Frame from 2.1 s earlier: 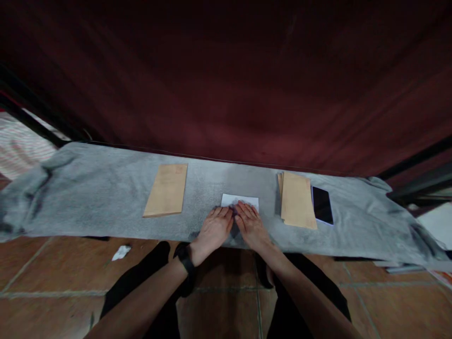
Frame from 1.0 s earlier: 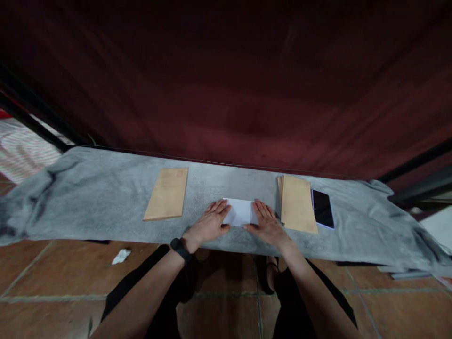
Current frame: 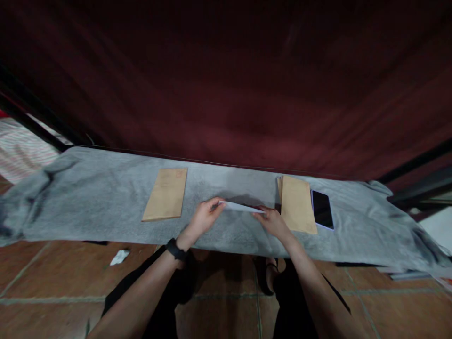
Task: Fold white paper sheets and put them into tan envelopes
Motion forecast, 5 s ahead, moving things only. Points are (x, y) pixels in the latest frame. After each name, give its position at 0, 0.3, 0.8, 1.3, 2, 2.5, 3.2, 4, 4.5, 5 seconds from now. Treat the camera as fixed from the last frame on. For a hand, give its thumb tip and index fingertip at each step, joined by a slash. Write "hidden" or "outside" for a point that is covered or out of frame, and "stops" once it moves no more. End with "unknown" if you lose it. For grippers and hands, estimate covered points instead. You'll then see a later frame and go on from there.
folded white paper: (242, 207) (234, 209) (229, 218) (218, 219) (224, 219) (229, 216) (228, 217) (223, 217) (214, 221) (214, 220)
tan envelope: (166, 194) (166, 194) (166, 194) (166, 194) (166, 194) (168, 192) (192, 188) (200, 187) stops
left hand: (225, 205)/(226, 206) (224, 203)/(224, 201) (222, 212)/(228, 199) (241, 226)/(240, 210) (223, 222)/(221, 207) (169, 201)/(149, 192) (194, 202)/(191, 195) (237, 227)/(232, 209) (238, 234)/(230, 211) (236, 237)/(231, 215)
right hand: (253, 215)/(249, 210) (251, 207)/(248, 205) (252, 213)/(255, 203) (245, 210)/(248, 199) (235, 219)/(236, 205) (235, 219)/(237, 204) (235, 219)/(237, 204) (235, 220)/(233, 207) (243, 217)/(244, 203) (242, 216)/(243, 201)

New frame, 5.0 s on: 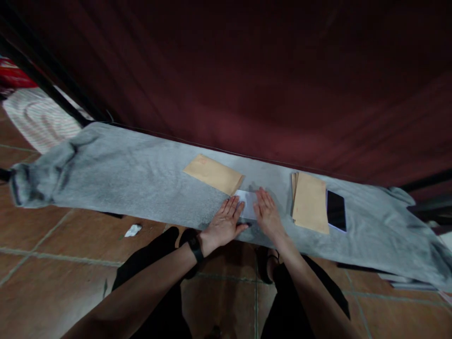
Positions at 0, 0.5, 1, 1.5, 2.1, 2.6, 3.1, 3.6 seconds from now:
folded white paper: (249, 205) (258, 202) (262, 201) (259, 204) (230, 217) stops
tan envelope: (214, 174) (214, 174) (214, 174) (214, 174) (210, 172) (217, 189) (228, 199) (229, 195)
left hand: (247, 226)/(243, 204) (242, 228)/(240, 209) (235, 220)/(239, 208) (234, 214)/(237, 211) (222, 200)/(230, 182) (232, 207)/(236, 176) (241, 217)/(247, 184) (241, 208)/(251, 182)
right hand: (255, 207)/(256, 193) (242, 208)/(243, 195) (256, 204)/(260, 192) (265, 200)/(263, 190) (238, 182)/(237, 183) (250, 191)/(252, 192) (261, 198)/(264, 198) (269, 194)/(265, 192)

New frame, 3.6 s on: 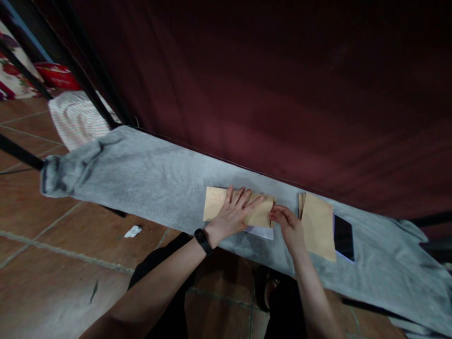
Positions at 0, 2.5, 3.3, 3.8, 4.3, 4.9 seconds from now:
folded white paper: (257, 231) (257, 231) (257, 231) (257, 231) (280, 221) (274, 222)
tan envelope: (239, 207) (262, 237) (264, 236) (223, 198) (215, 199) (215, 201)
left hand: (248, 222)/(262, 197) (249, 247)/(274, 230) (248, 241)/(273, 226) (220, 214)/(228, 184) (209, 216)/(219, 187) (210, 215)/(220, 187)

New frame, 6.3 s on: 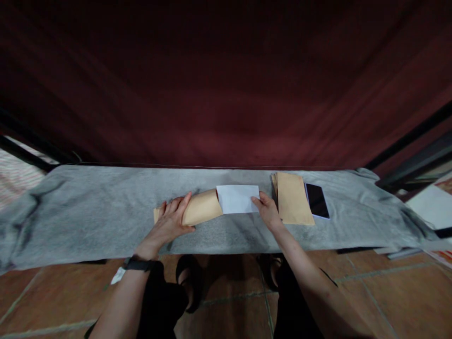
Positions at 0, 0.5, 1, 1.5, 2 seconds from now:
tan envelope: (190, 210) (196, 210) (211, 211) (215, 212) (216, 212)
left hand: (192, 226)/(190, 194) (197, 225)/(196, 194) (212, 227)/(212, 194) (217, 231)/(218, 196) (219, 230)/(220, 196)
right hand: (251, 199)/(251, 201) (250, 203)/(249, 206) (240, 204)/(238, 210) stops

